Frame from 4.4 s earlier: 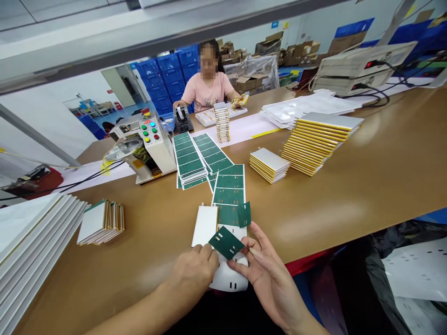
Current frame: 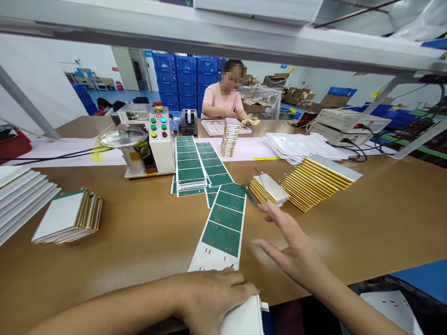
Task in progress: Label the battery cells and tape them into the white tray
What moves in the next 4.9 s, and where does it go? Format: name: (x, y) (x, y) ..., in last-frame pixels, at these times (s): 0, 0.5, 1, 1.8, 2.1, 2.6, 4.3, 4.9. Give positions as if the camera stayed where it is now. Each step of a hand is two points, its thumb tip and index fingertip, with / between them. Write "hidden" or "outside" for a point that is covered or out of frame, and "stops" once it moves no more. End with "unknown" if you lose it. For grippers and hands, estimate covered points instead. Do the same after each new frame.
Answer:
white battery cell bundle: (243, 318) (218, 253) (202, 279) (208, 283) (206, 285) (208, 279) (43, 210) (43, 210)
green slotted label: (251, 197) (256, 245) (215, 262) (219, 261) (219, 261) (217, 263) (63, 190) (63, 190)
green slotted label: (235, 208) (245, 204) (215, 216) (225, 212) (227, 209) (218, 220) (256, 234) (272, 160)
left hand: outside/(260, 296) (223, 275)/(206, 223) (207, 263)/(216, 250) (211, 270)/(219, 253) (216, 272)/(223, 257) (220, 267)/(212, 227) (119, 196)/(120, 187) (254, 213)/(254, 214)
right hand: (260, 236)/(266, 205) (269, 229)/(261, 212) (227, 240)/(231, 220) (231, 239)/(240, 219) (230, 239)/(241, 219) (230, 242)/(233, 225) (273, 236)/(283, 216) (272, 192)/(277, 170)

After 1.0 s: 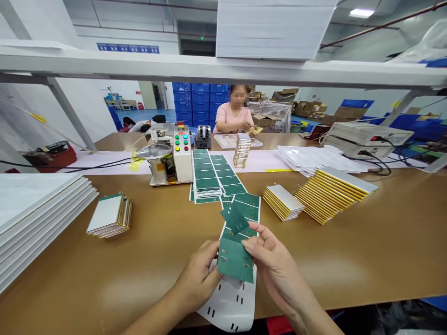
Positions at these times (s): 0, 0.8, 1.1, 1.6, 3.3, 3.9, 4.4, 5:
white battery cell bundle: (225, 273) (230, 276) (229, 275) (231, 270) (106, 204) stops
green slotted label: (235, 261) (239, 260) (239, 261) (237, 262) (109, 192) stops
green slotted label: (235, 219) (243, 216) (245, 214) (236, 224) (272, 242) (285, 172) (282, 185) (276, 195)
left hand: (228, 261)/(235, 251) (232, 268)/(238, 253) (237, 268)/(243, 257) (241, 263)/(231, 230) (152, 199)/(151, 192) (269, 221)/(269, 222) (262, 220)/(261, 222) (261, 222)/(261, 224)
right hand: (246, 239)/(249, 224) (250, 239)/(257, 224) (249, 239)/(257, 224) (249, 242)/(250, 230) (289, 242)/(298, 225) (286, 201)/(290, 181) (281, 198)/(293, 175) (282, 202)/(282, 203)

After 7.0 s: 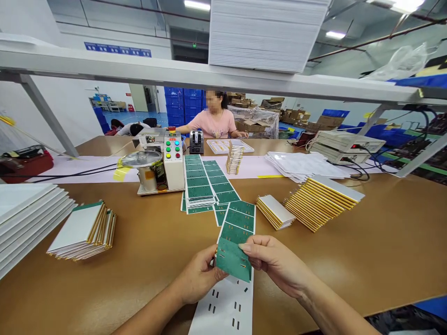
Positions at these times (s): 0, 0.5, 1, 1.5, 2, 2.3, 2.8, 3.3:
white battery cell bundle: (225, 272) (224, 270) (223, 269) (224, 270) (222, 267) (226, 270) (228, 264) (231, 263)
green slotted label: (233, 260) (234, 255) (231, 254) (232, 253) (233, 254) (232, 250) (233, 254) (234, 255)
left hand: (234, 270)/(233, 267) (232, 267)/(233, 264) (234, 265)/(233, 263) (234, 264)/(235, 260) (235, 263)/(235, 262) (235, 259)/(234, 254) (233, 254)/(238, 250) (235, 265)/(226, 230)

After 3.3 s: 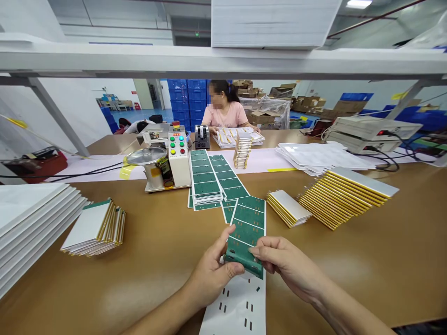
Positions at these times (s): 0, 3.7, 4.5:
white battery cell bundle: (241, 266) (79, 223) (79, 223)
green slotted label: (244, 257) (90, 200) (90, 200)
green slotted label: hidden (245, 295) (276, 265)
white backing sheet with green labels: (240, 279) (261, 284) (238, 273)
left hand: (245, 267)/(235, 228) (253, 247)/(254, 253) (236, 233)/(238, 237)
right hand: (251, 249)/(271, 261) (253, 291)/(243, 268) (275, 283)/(270, 258)

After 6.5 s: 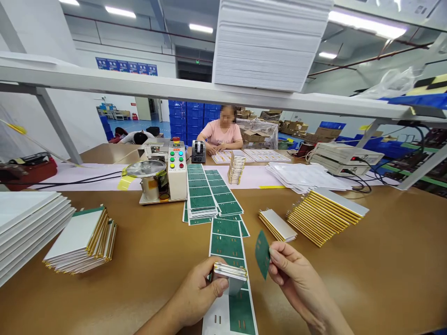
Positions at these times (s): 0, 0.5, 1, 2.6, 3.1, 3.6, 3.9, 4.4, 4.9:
white battery cell bundle: (230, 277) (218, 273) (216, 279) (235, 275) (116, 237) (91, 221) (70, 235) stops
green slotted label: (263, 254) (235, 270) (231, 276) (234, 262) (123, 203) (97, 207) (87, 210) stops
green slotted label: (242, 313) (242, 313) (242, 313) (242, 313) (242, 313) (242, 313) (242, 313) outside (336, 294)
white backing sheet with green labels: (228, 301) (228, 301) (228, 301) (228, 301) (228, 301) (228, 301) (239, 304) (244, 332) (245, 303)
left hand: (228, 280)/(229, 277) (232, 283)/(232, 281) (233, 284)/(235, 278) (233, 267)/(232, 262) (109, 223)/(119, 208) (115, 214)/(108, 200) (228, 282)/(234, 264) outside/(252, 317) (225, 266)/(232, 253)
right hand: (270, 250)/(271, 254) (249, 257)/(253, 262) (242, 261)/(247, 264) (240, 267)/(236, 265) unknown

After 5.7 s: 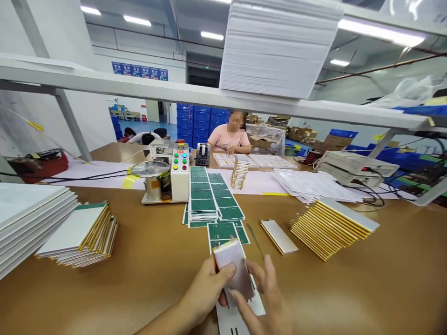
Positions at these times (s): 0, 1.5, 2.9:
white battery cell bundle: (233, 269) (223, 294) (255, 278)
green slotted label: (256, 241) (237, 286) (251, 271)
left hand: (238, 265)/(238, 264) (243, 301)/(243, 289) (252, 284)/(240, 248)
right hand: (248, 285)/(272, 252) (250, 271)/(251, 277) (256, 264)/(256, 252)

